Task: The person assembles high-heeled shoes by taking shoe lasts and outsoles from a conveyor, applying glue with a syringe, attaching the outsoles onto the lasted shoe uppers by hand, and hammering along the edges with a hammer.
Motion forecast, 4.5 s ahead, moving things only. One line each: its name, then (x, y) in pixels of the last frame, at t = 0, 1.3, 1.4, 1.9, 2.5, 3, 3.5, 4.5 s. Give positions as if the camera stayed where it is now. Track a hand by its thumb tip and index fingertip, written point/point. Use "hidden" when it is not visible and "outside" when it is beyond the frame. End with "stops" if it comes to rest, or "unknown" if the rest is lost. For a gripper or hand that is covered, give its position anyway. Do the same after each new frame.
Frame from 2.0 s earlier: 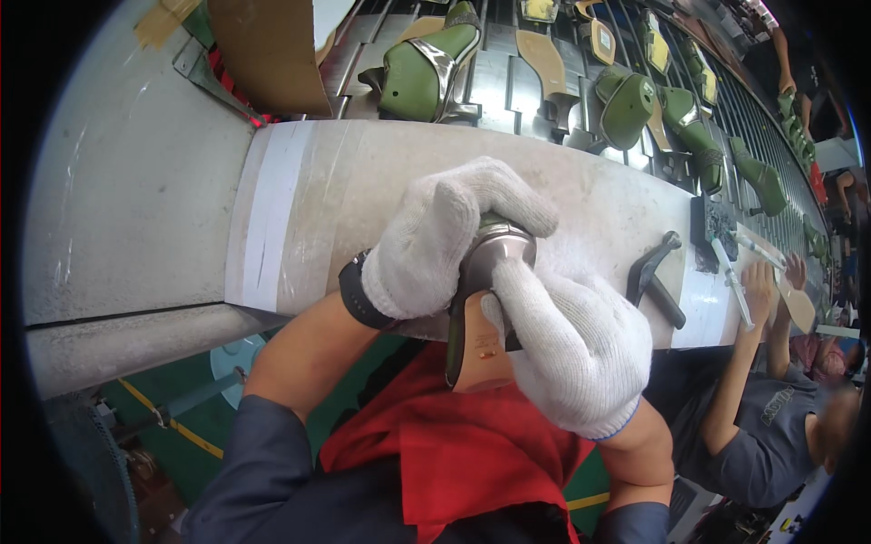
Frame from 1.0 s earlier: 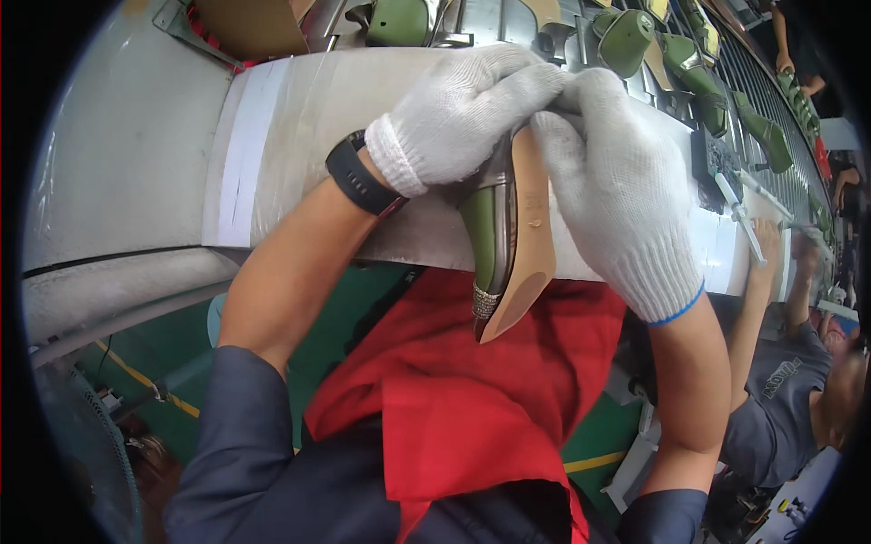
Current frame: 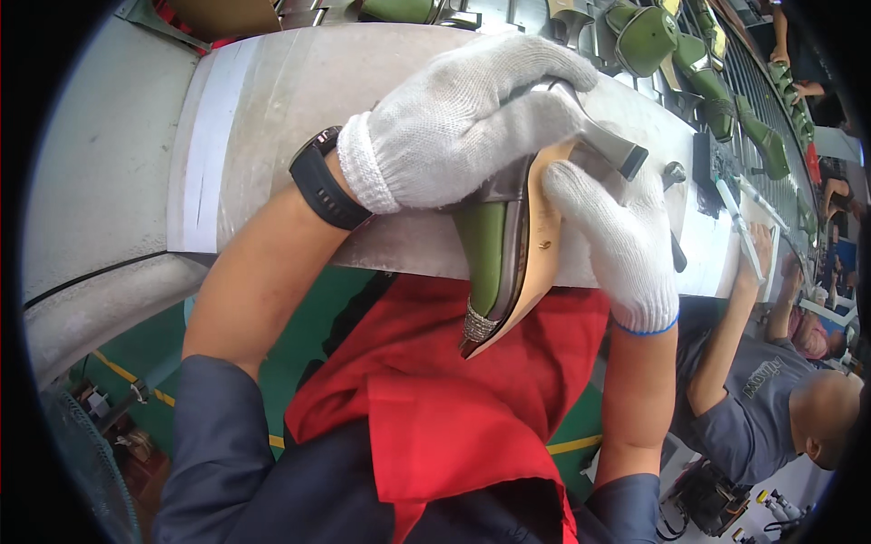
silver high-heeled shoe on green last: (517, 224) (488, 227) (488, 225) (483, 233) (470, 230) (547, 194) (557, 188) (563, 186)
dark cobbler's hammer: (674, 211) (674, 211) (674, 211) (674, 211) (674, 211) (659, 217) (701, 251) (715, 131)
left hand: (577, 125)/(578, 76) (448, 277)/(418, 158) (450, 299)/(432, 183) (456, 319)/(453, 234) (473, 308)/(476, 233) (533, 243)/(571, 116) (552, 220)/(606, 112) (539, 241)/(598, 118)
right hand: (549, 169)/(561, 116) (538, 243)/(572, 136) (537, 253)/(564, 139) (524, 263)/(549, 165) (498, 263)/(510, 172) (657, 228)/(672, 193) (644, 228)/(643, 201) (691, 136)/(663, 122)

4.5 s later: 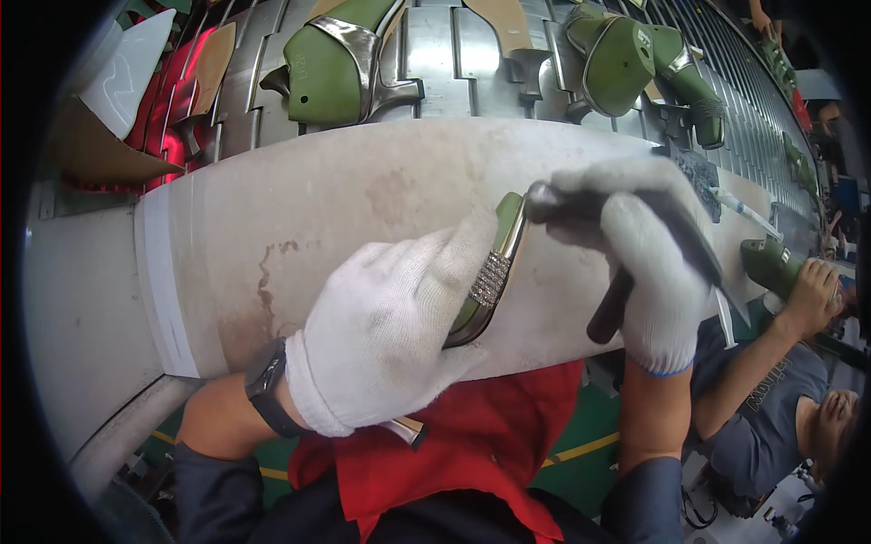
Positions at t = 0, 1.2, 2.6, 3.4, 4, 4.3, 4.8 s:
silver high-heeled shoe on green last: (463, 299) (459, 319) (427, 315) (271, 359) (416, 474) (401, 458) (335, 361)
dark cobbler's hammer: (633, 231) (575, 406) (453, 465) (596, 291) hidden hidden (454, 503)
left hand: (456, 348)/(487, 212) (463, 334)/(487, 211) (427, 306)/(441, 231) (389, 406)/(206, 151) (552, 462)/(667, 520) (522, 454)/(614, 506) (375, 390)/(361, 400)
right hand: (616, 207)/(586, 180) (529, 367)/(542, 319) (413, 429)/(411, 401) (575, 233)/(561, 220) outside outside (458, 473)/(458, 434)

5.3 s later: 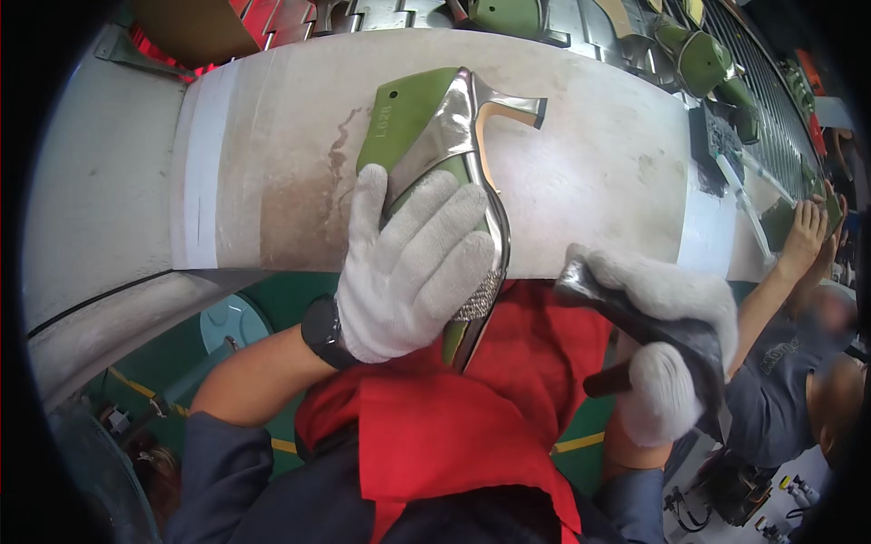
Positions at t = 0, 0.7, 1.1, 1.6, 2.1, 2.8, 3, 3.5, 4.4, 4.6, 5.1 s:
silver high-heeled shoe on green last: (442, 197) (458, 193) (461, 184) (451, 188) (453, 192) (467, 205) (460, 212) (464, 213) (470, 199) (461, 198) (459, 194)
dark cobbler's hammer: (653, 333) (582, 398) (565, 412) (575, 370) (627, 275) (639, 164) (594, 150) (595, 140) (634, 275) (723, 272) (762, 379)
left hand: (465, 258)/(484, 235) (480, 271)/(495, 235) (479, 252)/(499, 221) (479, 256)/(494, 228) (485, 275)/(501, 250) (444, 240)/(489, 101) (443, 251)/(474, 65) (469, 248)/(479, 67) (495, 243)/(539, 189) (483, 247)/(527, 186) (484, 242)/(527, 181)
right hand: (634, 344)/(633, 278) (503, 391)/(508, 353) (516, 422)/(514, 377) (530, 365)/(558, 320) (577, 283)/(593, 234) (677, 96)/(610, 100) (631, 79)/(573, 96) (600, 60)/(566, 101) (694, 241)/(659, 224) (745, 234)/(703, 216) (731, 327)/(706, 286)

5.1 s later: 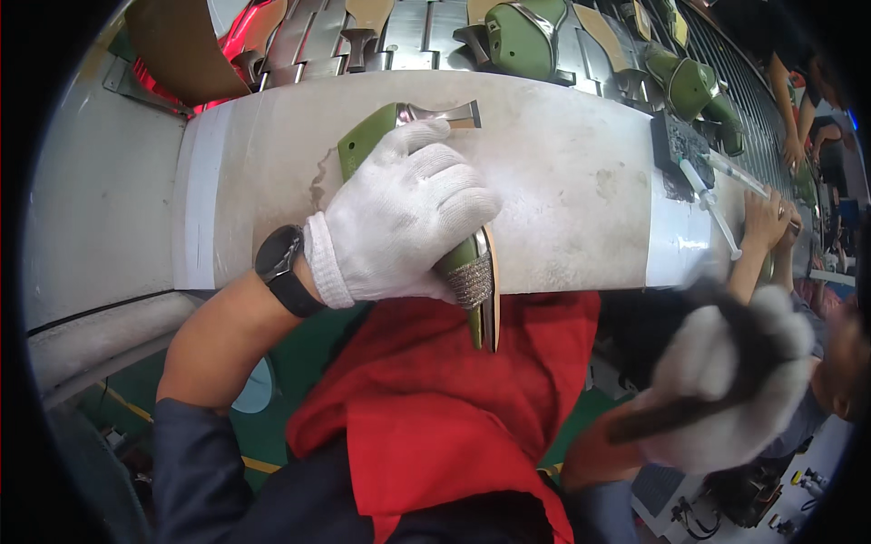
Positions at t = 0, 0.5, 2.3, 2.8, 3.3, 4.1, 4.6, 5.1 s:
silver high-heeled shoe on green last: (442, 224) (321, 109) outside stops
dark cobbler's hammer: (735, 360) (603, 201) stops
green last with silver upper and yellow underside: (676, 24) (676, 24) (676, 24) (678, 25) outside (386, 85) (390, 107) (403, 112)
tan outsole with silver heel: hidden hidden (702, 23) (694, 28) (652, 19) (533, 126) (493, 136) (504, 295)
left hand: (462, 264)/(493, 206) (341, 118)/(386, 71) (424, 199)/(429, 171) (479, 196)/(478, 180) (483, 164)/(497, 119) (379, 59)/(396, 38) (370, 69)/(402, 52) (381, 81)/(422, 58)
right hand: (687, 311)/(662, 279) (548, 261)/(594, 165) (686, 30)/(708, 48) (690, 40)/(709, 36) (630, 29)/(618, 41) (525, 137)/(508, 143) (485, 209)/(505, 187) (496, 335)/(498, 311)

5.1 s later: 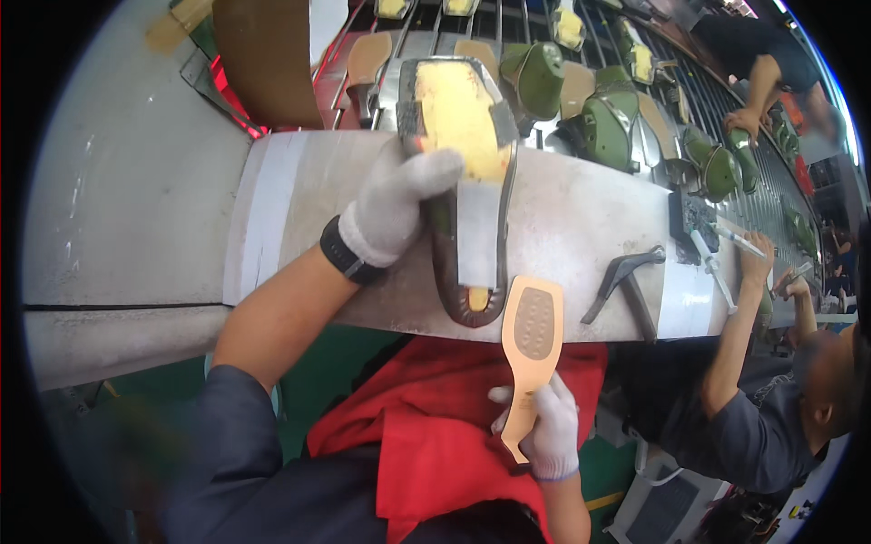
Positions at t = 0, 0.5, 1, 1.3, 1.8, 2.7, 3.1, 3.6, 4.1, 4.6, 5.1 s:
green last with silver upper and yellow underside: (463, 184) (496, 238) (502, 326) (507, 330) (529, 364) (469, 288) (507, 275) (498, 295) (410, 350) (406, 323) (391, 296)
tan outsole with silver heel: (531, 356) (559, 358) (540, 377) (547, 376) (530, 411) (528, 318) (584, 283) (570, 294) (362, 407) (349, 377) (335, 325)
left hand: (451, 153)/(483, 130) (511, 247)/(527, 109) (522, 432)/(586, 245) (532, 443)/(591, 256) (479, 320)/(584, 294) (450, 38)/(563, 146) (549, 94)/(598, 97) (535, 180)/(578, 99) (309, 221)/(324, 203) (352, 289)/(320, 203) (300, 189)/(292, 168)
right hand: (520, 392)/(522, 370) (536, 403)/(508, 363) (535, 400)/(490, 374) (527, 404)/(490, 378) (519, 417)/(485, 408) (552, 342)/(495, 328) (621, 288)/(561, 253) (595, 309)/(535, 285) (393, 428)/(399, 399) (380, 409)/(394, 383) (395, 368)/(414, 361)

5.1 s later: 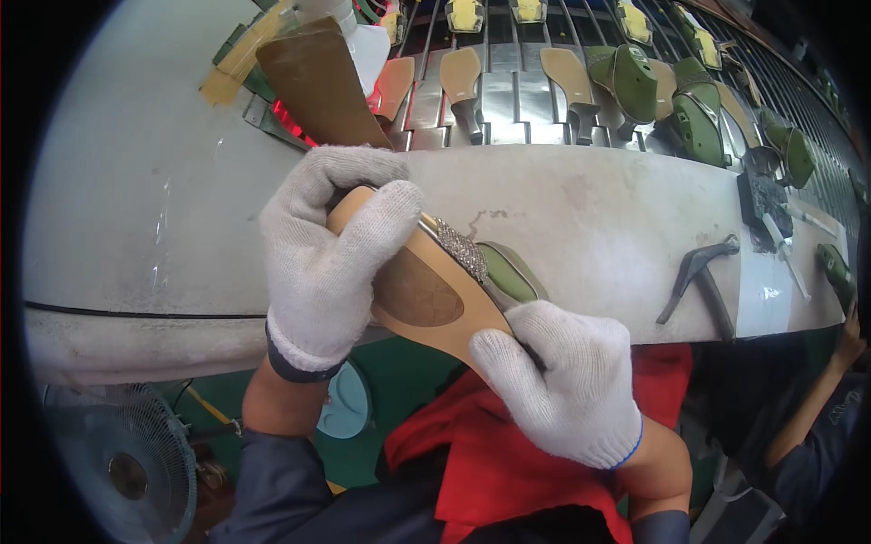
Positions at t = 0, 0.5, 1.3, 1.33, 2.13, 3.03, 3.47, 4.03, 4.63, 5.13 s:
green last with silver upper and yellow underside: (483, 279) (504, 280) (625, 297) (628, 291) (507, 277) (501, 273) (527, 279) (531, 276) (536, 276) (544, 277)
tan outsole with silver heel: (435, 299) (458, 299) (632, 343) (629, 332) (516, 323) (520, 283) (555, 286) (561, 281) (566, 282) (572, 282)
left hand: (405, 195)/(396, 179) (454, 180)/(439, 160) (517, 152)/(558, 151) (495, 170)/(546, 176) (420, 191)/(555, 210) (536, 160)/(555, 175) (566, 154)/(579, 166) (572, 155)/(582, 165) stops
right hand: (483, 335)/(501, 333) (488, 344)/(543, 361) (737, 268)/(722, 174) (740, 277)/(724, 203) (540, 321)/(520, 275) (530, 227)/(525, 190) (562, 232)/(571, 219) (554, 220)/(560, 215) (548, 246)/(569, 216) (551, 214)/(563, 199)

